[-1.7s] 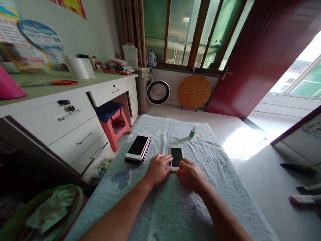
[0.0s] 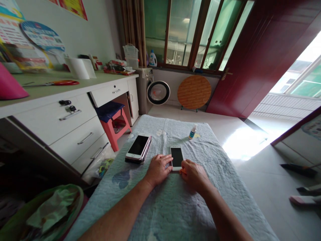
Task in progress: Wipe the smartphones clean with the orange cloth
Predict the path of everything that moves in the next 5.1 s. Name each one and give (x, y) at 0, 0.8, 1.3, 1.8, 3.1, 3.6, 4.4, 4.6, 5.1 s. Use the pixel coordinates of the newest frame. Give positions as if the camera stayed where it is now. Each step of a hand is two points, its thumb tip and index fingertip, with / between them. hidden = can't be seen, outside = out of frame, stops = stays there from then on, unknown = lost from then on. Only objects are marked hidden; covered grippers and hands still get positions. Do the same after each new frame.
white smartphone: (177, 159) (177, 158) (177, 159) (177, 159) (177, 158) (177, 158) (173, 155) (171, 156) (168, 151)
orange cloth: (182, 172) (180, 172) (184, 171) (185, 170) (190, 169) (192, 176) (185, 173) (182, 175) (183, 175)
left hand: (172, 167)/(174, 159) (172, 167)/(174, 159) (172, 168)/(174, 159) (172, 169)/(174, 159) (172, 168)/(174, 159) (172, 167)/(174, 159) (179, 175)/(174, 155) (175, 166)/(172, 154) (168, 158)/(168, 151)
right hand: (183, 171)/(184, 171) (180, 171)/(181, 172) (185, 170)/(185, 171) (186, 170)/(186, 171) (190, 168)/(190, 169) (186, 165)/(185, 162) (180, 162)/(178, 160) (176, 165)/(173, 161) (176, 163)/(175, 164)

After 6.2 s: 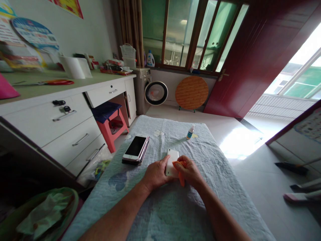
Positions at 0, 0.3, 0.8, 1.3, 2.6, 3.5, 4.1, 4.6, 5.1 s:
orange cloth: (180, 173) (179, 168) (179, 163) (175, 165) (174, 161) (168, 167) (174, 164) (167, 174) (171, 172)
left hand: (176, 179)/(170, 156) (176, 178)/(170, 156) (172, 173)/(170, 157) (170, 171)/(170, 158) (176, 180)/(172, 160) stops
right hand: (175, 163)/(176, 165) (176, 164)/(177, 163) (182, 167)/(179, 160) (176, 166)/(176, 166) (174, 161)/(171, 164) (171, 168)/(166, 169) (176, 164)/(173, 167) (171, 175)/(166, 177) (173, 173)/(172, 178)

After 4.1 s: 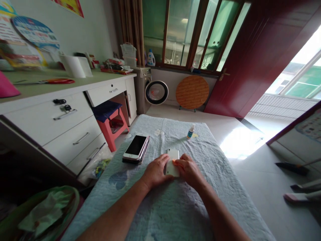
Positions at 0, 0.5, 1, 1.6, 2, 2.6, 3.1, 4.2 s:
orange cloth: (175, 163) (167, 173) (171, 171) (171, 167) (173, 170) (176, 169) (176, 171) (176, 174)
right hand: (176, 164)/(173, 166) (171, 175)/(166, 176) (173, 172)/(172, 177) (172, 168)/(170, 172) (176, 171)/(173, 173) (178, 169)/(177, 172) (178, 171)/(175, 174) (178, 175)/(178, 176)

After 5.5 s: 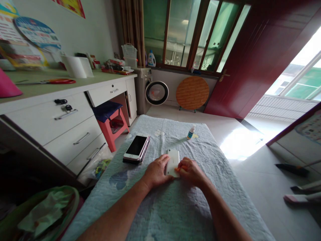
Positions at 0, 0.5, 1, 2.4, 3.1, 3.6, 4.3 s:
orange cloth: (178, 169) (173, 164) (174, 174) (167, 167) (170, 164) (167, 168) (173, 174)
right hand: (178, 170)/(178, 171) (175, 166)/(171, 167) (176, 174)/(174, 178) (170, 169)/(165, 172) (167, 170)/(165, 169) (166, 174)/(164, 177) (175, 172)/(172, 175)

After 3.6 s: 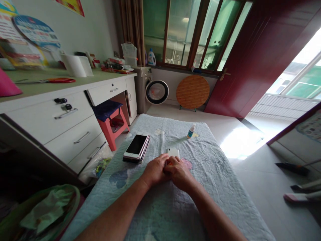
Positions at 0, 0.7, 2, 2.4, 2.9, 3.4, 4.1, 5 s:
orange cloth: (167, 167) (173, 173) (167, 167) (168, 163) hidden hidden (167, 172) (170, 176)
left hand: (173, 175)/(173, 159) (174, 177)/(173, 159) (173, 177)/(172, 159) (172, 177)/(174, 159) (173, 177)/(174, 158) (172, 178)/(173, 156) (169, 177)/(173, 160) (168, 166)/(172, 160)
right hand: (166, 173)/(164, 175) (175, 171)/(172, 174) (169, 169)/(166, 169) (166, 171)/(164, 171) (166, 169)/(164, 170) (166, 169)/(165, 166) (169, 175)/(166, 178) (168, 176)/(168, 176)

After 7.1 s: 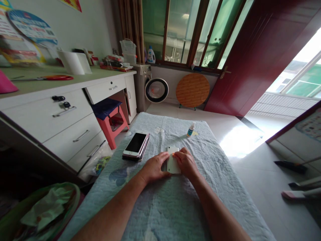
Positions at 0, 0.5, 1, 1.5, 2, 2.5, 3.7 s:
orange cloth: (174, 155) (171, 164) (170, 148) (173, 162) (176, 151) (177, 149) (179, 154)
right hand: (175, 155)/(173, 159) (173, 164)/(171, 170) (172, 146)/(170, 151) (175, 163)/(171, 165) (176, 151)/(173, 152) (178, 151)/(175, 150) (180, 154)/(178, 159)

